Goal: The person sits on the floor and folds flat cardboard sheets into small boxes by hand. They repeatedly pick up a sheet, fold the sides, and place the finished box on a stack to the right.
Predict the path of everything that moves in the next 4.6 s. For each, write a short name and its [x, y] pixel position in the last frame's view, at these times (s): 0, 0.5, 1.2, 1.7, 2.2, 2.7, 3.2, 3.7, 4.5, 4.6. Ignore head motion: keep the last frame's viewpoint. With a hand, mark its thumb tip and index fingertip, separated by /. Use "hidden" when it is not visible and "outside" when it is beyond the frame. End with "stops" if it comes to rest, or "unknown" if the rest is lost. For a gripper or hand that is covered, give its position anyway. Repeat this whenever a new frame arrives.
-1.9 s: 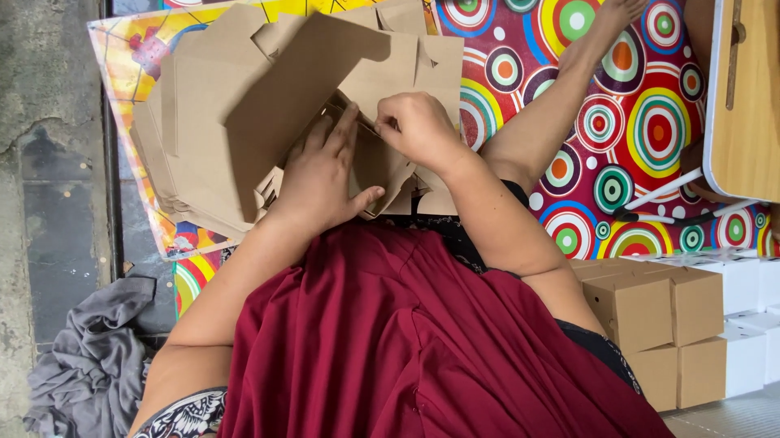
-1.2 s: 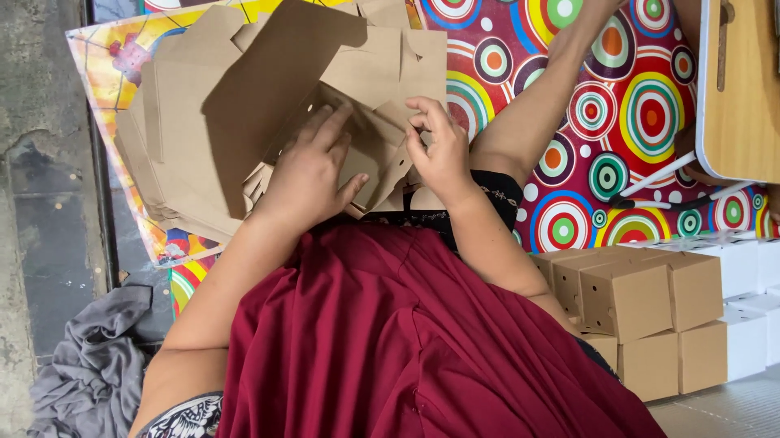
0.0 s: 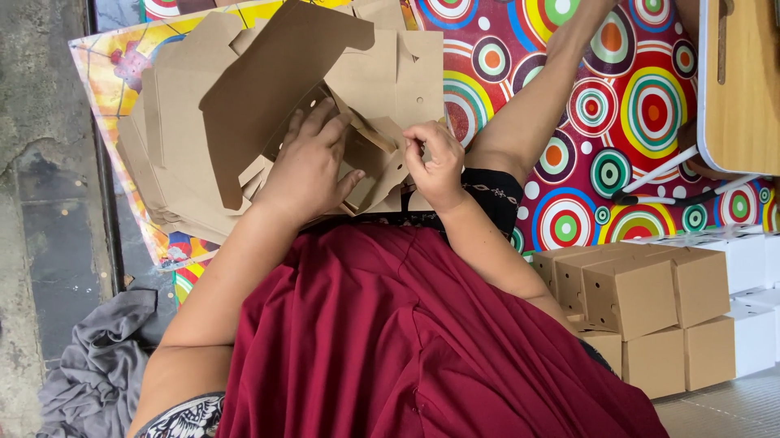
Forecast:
brown cardboard box: [335, 128] [338, 129] [318, 136] [314, 154] [308, 162] [311, 161] [308, 164] [311, 164] stops
left hand: [359, 177]/[341, 129] [367, 178]/[349, 126] [213, 186]/[218, 189] [271, 192]/[245, 164] [277, 184]/[250, 146] [278, 190]/[266, 163] [311, 216]/[283, 180] [313, 224]/[300, 198] [327, 217]/[317, 198] [327, 217]/[319, 198]
right hand: [412, 136]/[405, 133] [391, 131]/[380, 133] [391, 115]/[380, 109] [373, 94]/[381, 101] [369, 135]/[343, 101] [371, 168]/[352, 113] [369, 182]/[356, 121] [369, 183]/[352, 131] [373, 175]/[356, 127] [372, 173]/[354, 128]

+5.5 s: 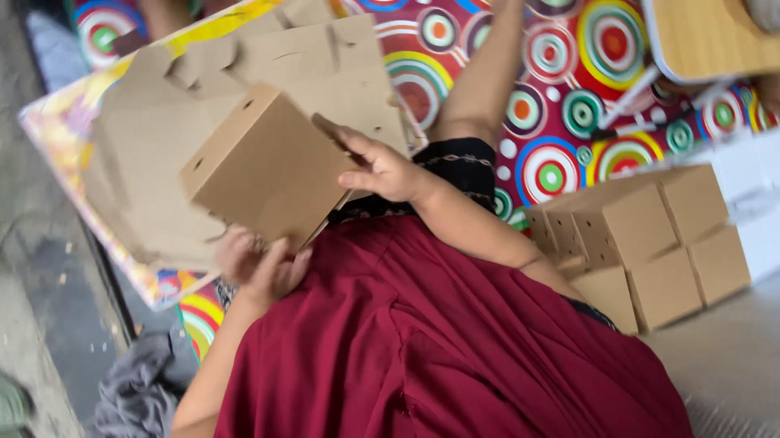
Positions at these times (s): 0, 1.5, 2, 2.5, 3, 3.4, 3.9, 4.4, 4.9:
brown cardboard box: [268, 168] [522, 210] [524, 238] [519, 240] [519, 240] [519, 240] hidden hidden hidden
brown cardboard box: [232, 97] [232, 97] [232, 97] [232, 97] [232, 97] [261, 145] [270, 144] [268, 145] [251, 143]
left hand: [303, 251]/[285, 248] [323, 220]/[321, 195] [326, 223]/[326, 199] [332, 223]/[333, 196] [311, 216]/[304, 173] [313, 224]/[300, 186] [284, 186]/[281, 188] [285, 178]/[283, 179] [262, 227]/[250, 211]
right hand: [337, 179]/[322, 122] [581, 208]/[596, 213] [506, 220]/[503, 189] [500, 222]/[496, 219] [499, 185]/[515, 161] [479, 141]/[483, 112] [416, 170]/[399, 152] [350, 155]/[348, 157] [341, 142]/[328, 148]

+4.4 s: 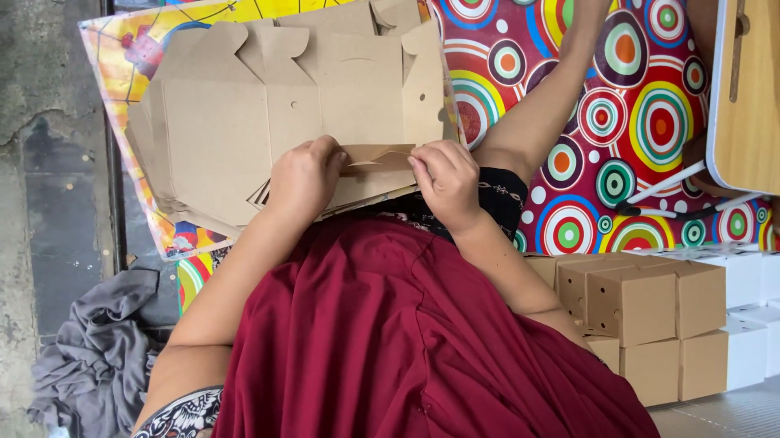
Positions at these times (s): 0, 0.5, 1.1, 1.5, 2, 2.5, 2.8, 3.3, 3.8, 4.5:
brown cardboard box: [317, 116] [301, 109] [297, 100] [291, 99] [292, 97] [299, 101] [299, 103] [305, 105] [302, 110] [294, 112]
left hand: [336, 155]/[333, 155] [311, 198]/[308, 179] [247, 155]/[233, 129] [289, 154]/[296, 146] [293, 166]/[300, 159] [319, 155]/[324, 150] [319, 164]/[323, 154] [312, 169]/[310, 158] [316, 172]/[311, 166] [362, 160]/[344, 103]
right hand: [413, 154]/[411, 155] [408, 138]/[394, 140] [396, 156]/[384, 154] [365, 168]/[352, 171] [351, 162]/[352, 167] [347, 164]/[352, 175] [349, 85]/[345, 65] [404, 72]/[392, 63] [372, 89]/[338, 40] [369, 121]/[354, 87]

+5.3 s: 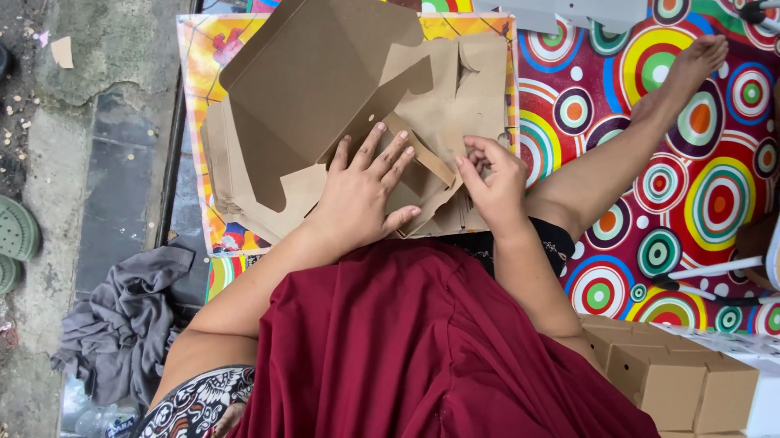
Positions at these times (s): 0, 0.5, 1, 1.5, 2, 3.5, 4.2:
brown cardboard box: [360, 136] [367, 132] [365, 134] [364, 133] [359, 135] [383, 181] [368, 183]
left hand: [418, 212]/[410, 151] [417, 212]/[413, 150] [417, 219]/[425, 166] [414, 223]/[399, 187] [412, 225]/[405, 181] [338, 219]/[322, 187] [327, 217]/[304, 166]
right hand: [462, 156]/[464, 141] [458, 172]/[455, 168] [442, 164]/[438, 165] [431, 101]/[426, 72] [412, 119]/[404, 104] [435, 153]/[420, 122] [416, 176]/[400, 137]

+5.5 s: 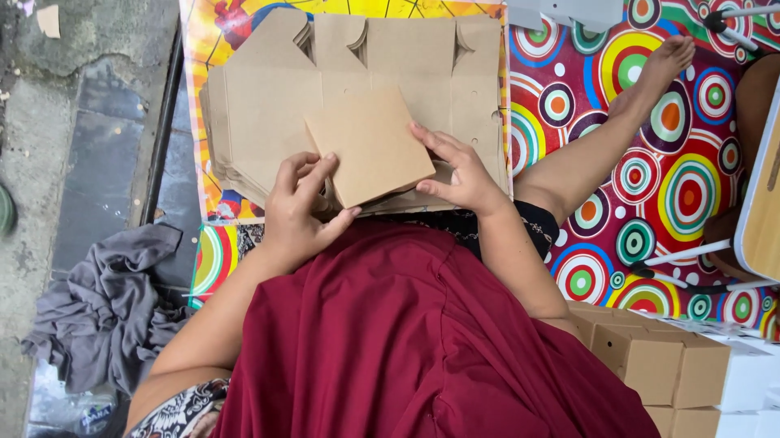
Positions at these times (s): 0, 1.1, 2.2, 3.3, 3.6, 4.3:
brown cardboard box: [369, 146] [395, 114] [403, 107] [410, 107] [412, 109] [694, 265]
left hand: [357, 204]/[332, 154] [359, 172]/[344, 136] [341, 162]/[332, 164] [357, 165]/[352, 162] [352, 164]/[352, 165] [378, 188]/[373, 177]
right hand: [413, 186]/[411, 123] [422, 163]/[430, 137] [428, 158]/[422, 157] [429, 160]/[427, 152] [436, 154]/[453, 112] [660, 286]/[715, 257]

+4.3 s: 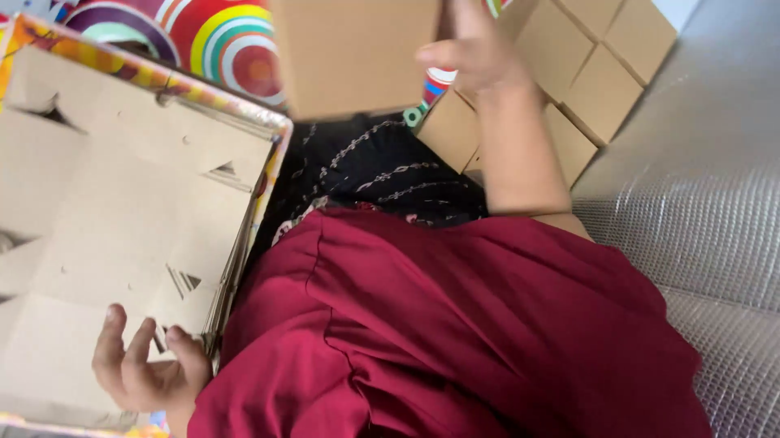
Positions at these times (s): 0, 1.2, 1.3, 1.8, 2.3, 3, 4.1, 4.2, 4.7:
brown cardboard box: [357, 55] [464, 118] [466, 118] stops
flat die-cut cardboard sheet: [104, 237] [104, 237] [104, 237] [104, 237] [100, 262] [56, 314] [59, 315] [59, 312] [41, 317]
left hand: [163, 328]/[151, 327] [179, 313]/[169, 309] [182, 313]/[171, 308] [232, 295]/[181, 267] [218, 305]/[195, 297] [157, 283]/[159, 279] [156, 276]/[162, 266] [149, 278]/[158, 269] [165, 370]/[134, 373]
right hand: [418, 54]/outside [422, 151]/[416, 119] [443, 139]/[432, 122] [408, 140]/[393, 98] [283, 163]/[262, 158] [190, 192]/[181, 196] [186, 217]/[153, 244] [190, 211]/[155, 240] [157, 210]/[133, 222]

